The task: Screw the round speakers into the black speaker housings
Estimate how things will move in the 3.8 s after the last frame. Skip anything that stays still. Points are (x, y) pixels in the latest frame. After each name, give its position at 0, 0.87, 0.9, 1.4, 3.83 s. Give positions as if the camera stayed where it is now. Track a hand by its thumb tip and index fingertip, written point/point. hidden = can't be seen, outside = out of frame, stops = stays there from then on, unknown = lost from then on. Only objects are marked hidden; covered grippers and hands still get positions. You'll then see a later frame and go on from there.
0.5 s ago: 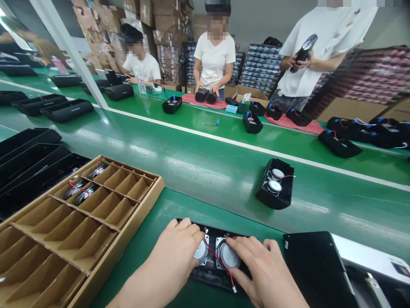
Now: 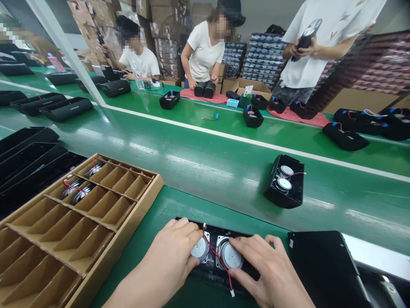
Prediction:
round speaker with red wire: (231, 254) (232, 256) (232, 256) (231, 256) outside
left hand: (194, 258)/(203, 241) (196, 260)/(204, 245) (196, 260)/(204, 245) (197, 259)/(205, 244) outside

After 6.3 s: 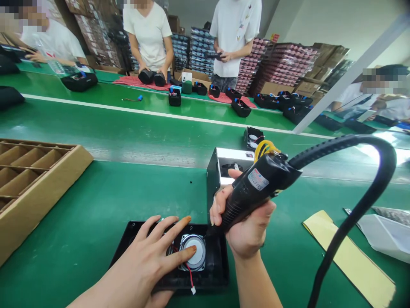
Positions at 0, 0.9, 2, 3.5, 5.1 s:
black electric screwdriver: (252, 192) (247, 195) (255, 194) (245, 210) (318, 222)
left hand: (154, 281)/(197, 252) (155, 280)/(197, 251) (154, 282)/(197, 250) (155, 283)/(197, 250) (150, 290)/(187, 255)
right hand: (276, 201)/(232, 173) (269, 210)/(227, 176) (279, 203)/(234, 174) (269, 229)/(217, 197) outside/(311, 171)

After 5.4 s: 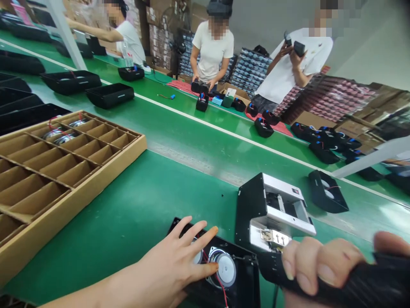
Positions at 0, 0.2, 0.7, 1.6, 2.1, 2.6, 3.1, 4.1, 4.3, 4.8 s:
black electric screwdriver: (350, 268) (313, 248) (283, 225) (262, 229) outside outside outside outside outside (300, 220)
left hand: (187, 294)/(220, 266) (189, 295)/(221, 267) (190, 295)/(219, 265) (191, 292)/(219, 265) (172, 278)/(216, 266) (205, 265)/(217, 244) (199, 237)/(204, 243) (177, 272)/(206, 254) (178, 269)/(207, 255) (181, 269)/(204, 255)

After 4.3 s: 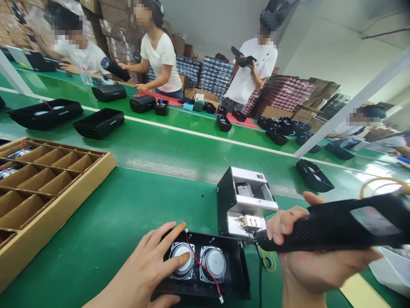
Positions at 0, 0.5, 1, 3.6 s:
black speaker housing: (99, 123) (99, 123) (99, 123) (111, 118)
black electric screwdriver: (340, 226) (247, 202) (225, 203) hidden
left hand: (163, 282)/(189, 258) (167, 282)/(188, 259) (170, 282)/(188, 258) (131, 142)/(125, 136)
right hand: outside/(306, 196) (270, 214)/(227, 187) (241, 214)/(208, 218) unknown

